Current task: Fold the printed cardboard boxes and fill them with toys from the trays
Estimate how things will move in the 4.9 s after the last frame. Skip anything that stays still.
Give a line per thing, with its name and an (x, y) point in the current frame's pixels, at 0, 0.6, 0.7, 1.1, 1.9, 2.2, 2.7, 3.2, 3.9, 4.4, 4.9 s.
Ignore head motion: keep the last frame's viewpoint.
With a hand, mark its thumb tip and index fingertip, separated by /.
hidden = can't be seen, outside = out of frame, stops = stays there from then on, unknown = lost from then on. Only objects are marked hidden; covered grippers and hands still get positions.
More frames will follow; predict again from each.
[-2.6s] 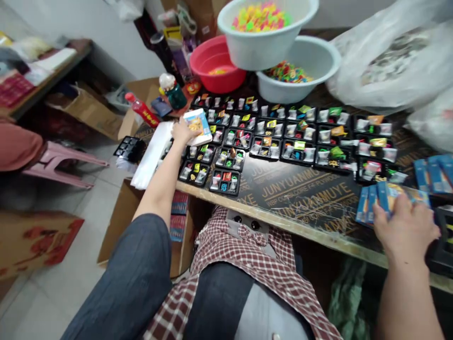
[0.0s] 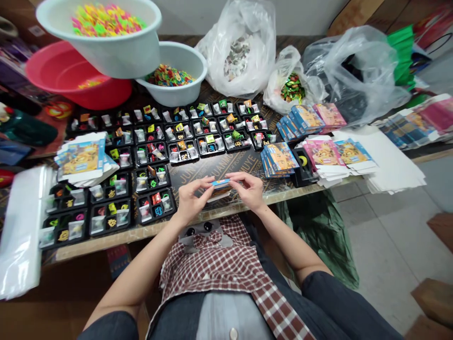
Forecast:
blue printed cardboard box: (221, 188) (228, 189) (233, 189) (234, 188) (235, 188) (237, 189) (238, 190) (207, 189) (203, 186) (208, 188) (211, 189)
black tray of toys: (237, 141) (237, 141) (237, 141) (237, 141) (237, 141) (237, 141) (237, 141) (236, 141) (233, 170) (230, 181) (231, 178)
left hand: (214, 188)/(212, 189) (219, 185)/(230, 177) (219, 186)/(237, 178) (226, 187)/(240, 180) (228, 186)/(236, 178) (228, 187)/(236, 182) (234, 187)/(240, 184) (187, 202)/(203, 192) (212, 197)/(214, 166) (218, 199)/(213, 171) (223, 199)/(222, 171)
right hand: (229, 181)/(228, 183) (310, 172)/(309, 168) (314, 175)/(314, 172) (315, 175)/(314, 178) (282, 186)/(272, 184) (246, 188)/(231, 189) (254, 167)/(247, 174) (239, 152)/(228, 130) (240, 181)/(231, 157) (242, 192)/(225, 167) (235, 185)/(232, 163)

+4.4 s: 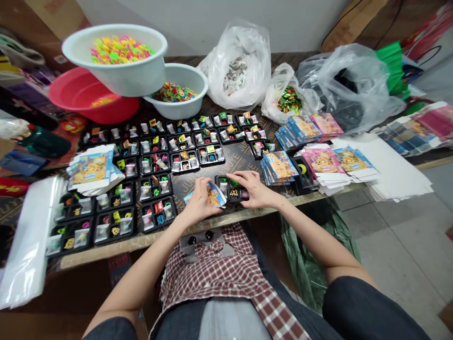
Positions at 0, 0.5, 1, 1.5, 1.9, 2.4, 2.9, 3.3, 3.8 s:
blue printed cardboard box: (209, 196) (212, 197) (223, 194) (224, 200) (224, 202) (226, 201) (231, 200) (237, 194) (238, 193)
left hand: (219, 207)/(214, 179) (224, 207)/(222, 180) (231, 206)/(230, 180) (215, 189)/(218, 190) (218, 194)/(218, 195) (221, 194)/(219, 196) (226, 200)/(228, 197) (227, 196)/(244, 187) (225, 195)/(241, 190)
right hand: (243, 200)/(225, 176) (235, 193)/(233, 172) (245, 176)/(234, 175) (229, 184)/(232, 181) (237, 189)/(235, 189) (231, 190)/(233, 190) (235, 200)/(233, 199) (314, 183)/(315, 180) (318, 187)/(317, 190)

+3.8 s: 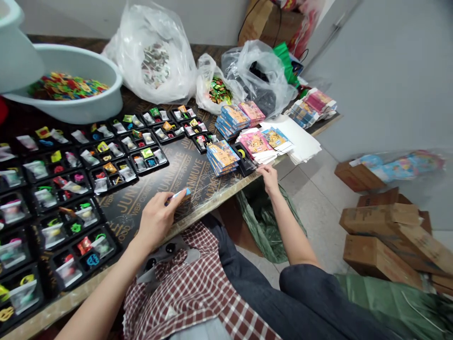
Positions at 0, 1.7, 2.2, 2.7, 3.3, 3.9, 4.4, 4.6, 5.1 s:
blue printed cardboard box: (180, 196) (223, 149) (225, 153) stops
blue printed cardboard box: outside outside outside outside (140, 222) (161, 210) (154, 213) stops
left hand: (171, 202)/(187, 191) (128, 214)/(129, 202) outside outside (165, 233)/(164, 209) (172, 218)/(170, 219) (151, 210)/(154, 202) (152, 210)/(152, 207) (157, 209)/(159, 210)
right hand: (257, 167)/(257, 169) (232, 153)/(229, 144) (228, 157)/(231, 144) (212, 170)/(210, 159) (163, 201)/(175, 199) (171, 204)/(174, 198) (178, 191)/(171, 196) (179, 195)/(175, 194) (176, 198)/(177, 201)

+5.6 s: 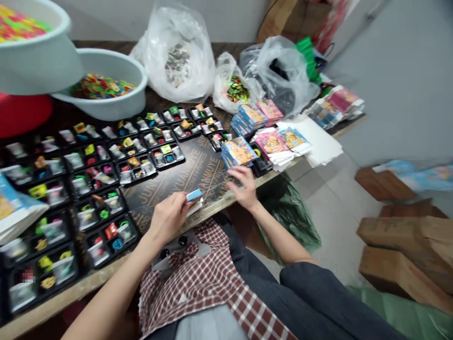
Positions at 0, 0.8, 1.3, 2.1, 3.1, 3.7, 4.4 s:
blue printed cardboard box: (193, 200) (206, 201) (198, 201) (185, 206) (167, 204) stops
black tray of toys: (167, 156) (167, 156) (167, 156) (167, 156) (195, 171) (199, 185) (196, 189)
left hand: (190, 201)/(190, 201) (185, 200)/(198, 189) (185, 203)/(193, 195) (189, 202)/(194, 201) (189, 210)/(192, 186) (180, 212)/(173, 186) (190, 210)/(182, 182)
right hand: (229, 181)/(227, 173) (272, 170)/(272, 171) (254, 178)/(250, 178) (211, 183)/(204, 200) (198, 180)/(193, 155) (205, 199)/(194, 170) (199, 186)/(199, 169)

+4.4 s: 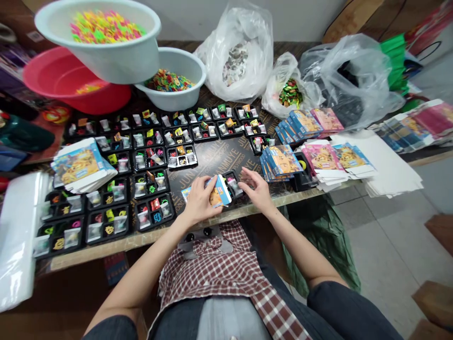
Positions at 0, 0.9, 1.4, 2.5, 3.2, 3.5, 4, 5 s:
blue printed cardboard box: (210, 193) (222, 196) (227, 196) (235, 192) (237, 195) (235, 193) (237, 195) (283, 156)
left hand: (219, 204)/(218, 176) (215, 192)/(215, 187) (223, 202)/(221, 203) (230, 196)/(243, 187) (231, 197)/(242, 190) (229, 195)/(238, 189) (226, 198)/(235, 192) (225, 210)/(233, 205)
right hand: (235, 184)/(236, 168) (229, 182)/(230, 178) (241, 185)/(236, 191) (304, 181)/(303, 175) (317, 182)/(315, 187) (316, 185)/(313, 191) (243, 201)/(232, 202) (295, 150)/(297, 147)

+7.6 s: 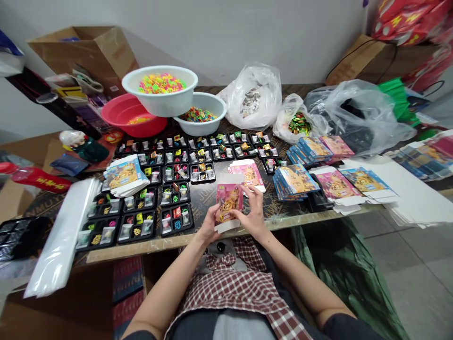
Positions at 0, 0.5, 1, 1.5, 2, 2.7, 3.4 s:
pink printed cardboard box: (229, 204) (232, 219) (237, 207) (238, 209) (238, 210) (242, 209) (246, 207)
left hand: (221, 204)/(236, 207) (239, 239)/(244, 205) (239, 218)/(232, 218) (228, 207)/(230, 200) (233, 205)/(231, 201) (237, 202)/(241, 199) (241, 206)/(248, 203)
right hand: (231, 209)/(239, 187) (234, 225)/(245, 213) (244, 207)/(242, 206) (246, 202)/(243, 200) (246, 202)/(244, 199) (260, 207)/(261, 194) (325, 201)/(326, 202)

